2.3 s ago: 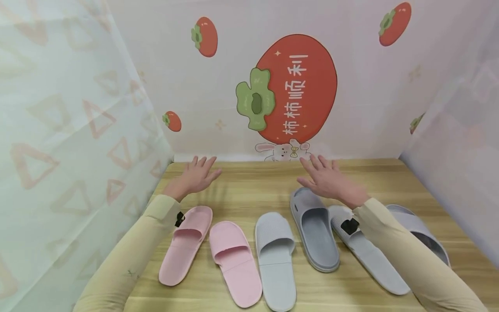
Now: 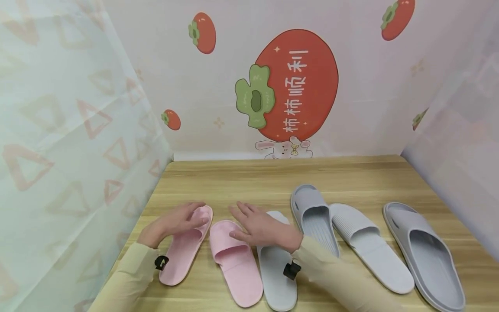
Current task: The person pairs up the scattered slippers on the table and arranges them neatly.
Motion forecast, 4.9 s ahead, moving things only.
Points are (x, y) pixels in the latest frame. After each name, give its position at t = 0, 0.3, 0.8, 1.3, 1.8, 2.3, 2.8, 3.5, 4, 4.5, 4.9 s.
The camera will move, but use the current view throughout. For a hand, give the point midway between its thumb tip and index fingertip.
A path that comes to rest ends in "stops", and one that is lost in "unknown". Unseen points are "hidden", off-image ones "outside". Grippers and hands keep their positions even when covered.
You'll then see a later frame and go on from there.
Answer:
pink slipper: (186, 245) (186, 245) (184, 245) (185, 246) (188, 246) (190, 248) (194, 245) (198, 237) (202, 233) (205, 229) (209, 224)
pink slipper: (236, 263) (236, 263) (237, 262) (237, 263) (236, 264) (236, 260) (236, 252) (236, 243) (238, 234) (240, 229) (243, 225)
left hand: (205, 212) (205, 217) (204, 221) (204, 223) (204, 225) (207, 225) (210, 220) (214, 213) (218, 209) (221, 204) (224, 200)
right hand: (230, 222) (223, 229) (216, 240) (215, 245) (218, 249) (222, 242) (224, 235) (226, 225) (229, 216) (231, 211) (235, 208)

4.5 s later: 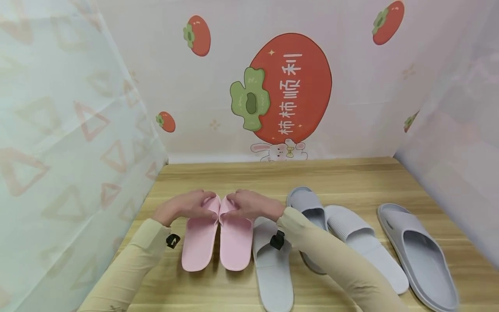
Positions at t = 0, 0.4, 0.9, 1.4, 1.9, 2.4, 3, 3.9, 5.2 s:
pink slipper: (200, 232) (204, 227) (210, 218) (211, 210) (213, 204) (218, 196) (224, 188) stops
pink slipper: (235, 232) (239, 228) (243, 219) (244, 213) (245, 205) (249, 197) (252, 189) (251, 186) (249, 184)
left hand: (216, 206) (219, 203) (226, 196) (227, 191) (228, 184) (233, 177) (236, 167) stops
right hand: (227, 214) (230, 211) (234, 202) (235, 195) (235, 187) (238, 181) (242, 173) (241, 170) (239, 168)

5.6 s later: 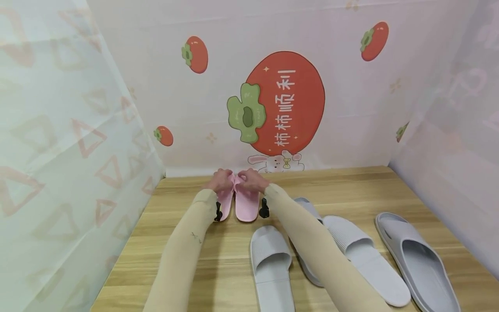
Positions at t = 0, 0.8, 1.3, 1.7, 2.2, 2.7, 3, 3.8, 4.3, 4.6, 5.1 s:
left hand: (231, 178) (232, 182) (233, 180) (233, 178) (236, 177) (239, 176) (243, 175) (260, 178) (273, 180) (279, 182) (290, 189)
right hand: (236, 182) (236, 184) (238, 182) (239, 180) (243, 175) (245, 174) (248, 173) (267, 175) (280, 182) (290, 186) (302, 191)

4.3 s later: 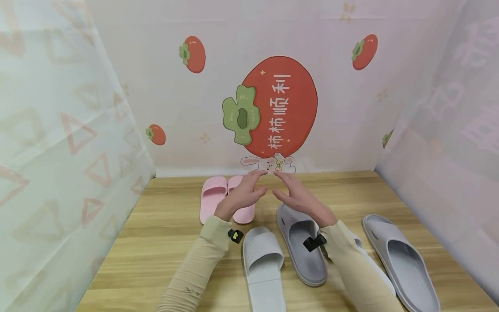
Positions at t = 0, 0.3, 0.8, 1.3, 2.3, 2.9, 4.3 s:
left hand: (267, 181) (273, 183) (283, 190) (294, 197) (307, 209) (314, 212) (309, 222)
right hand: (274, 183) (283, 187) (295, 192) (314, 196) (343, 206) (361, 215) (371, 224)

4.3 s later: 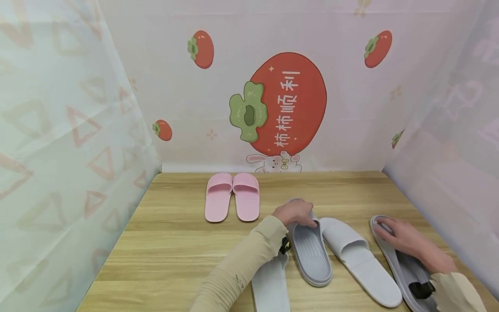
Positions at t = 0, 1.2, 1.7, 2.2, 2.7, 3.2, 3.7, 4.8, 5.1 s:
dark gray thick-soled slipper: (309, 243) (309, 246) (310, 247) (309, 246) (307, 243) (305, 239) (303, 235) (307, 229) (306, 227)
dark gray thick-soled slipper: (407, 263) (408, 263) (407, 264) (402, 265) (402, 266) (396, 261) (383, 252) (360, 235) (352, 231)
left hand: (314, 222) (311, 225) (311, 225) (311, 223) (310, 221) (308, 216) (307, 212) (310, 204) (311, 201)
right hand: (378, 226) (380, 230) (382, 235) (383, 236) (384, 234) (381, 227) (371, 218) (349, 202) (342, 199)

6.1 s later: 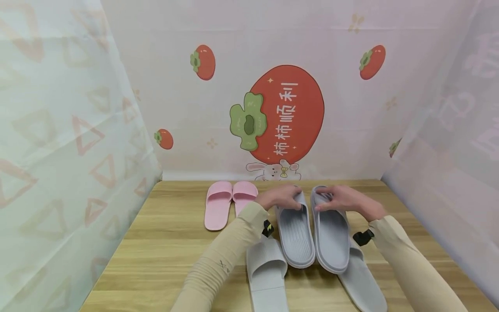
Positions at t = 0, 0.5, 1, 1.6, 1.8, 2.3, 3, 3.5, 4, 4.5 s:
dark gray thick-soled slipper: (295, 226) (293, 221) (289, 216) (283, 211) (281, 210) (277, 208) stops
dark gray thick-soled slipper: (331, 229) (325, 223) (321, 218) (312, 213) (310, 211) (305, 210) (302, 211) stops
left hand: (303, 200) (301, 196) (297, 191) (291, 187) (289, 187) (286, 187) stops
right hand: (317, 201) (310, 197) (304, 193) (297, 190) (295, 188) (290, 187) stops

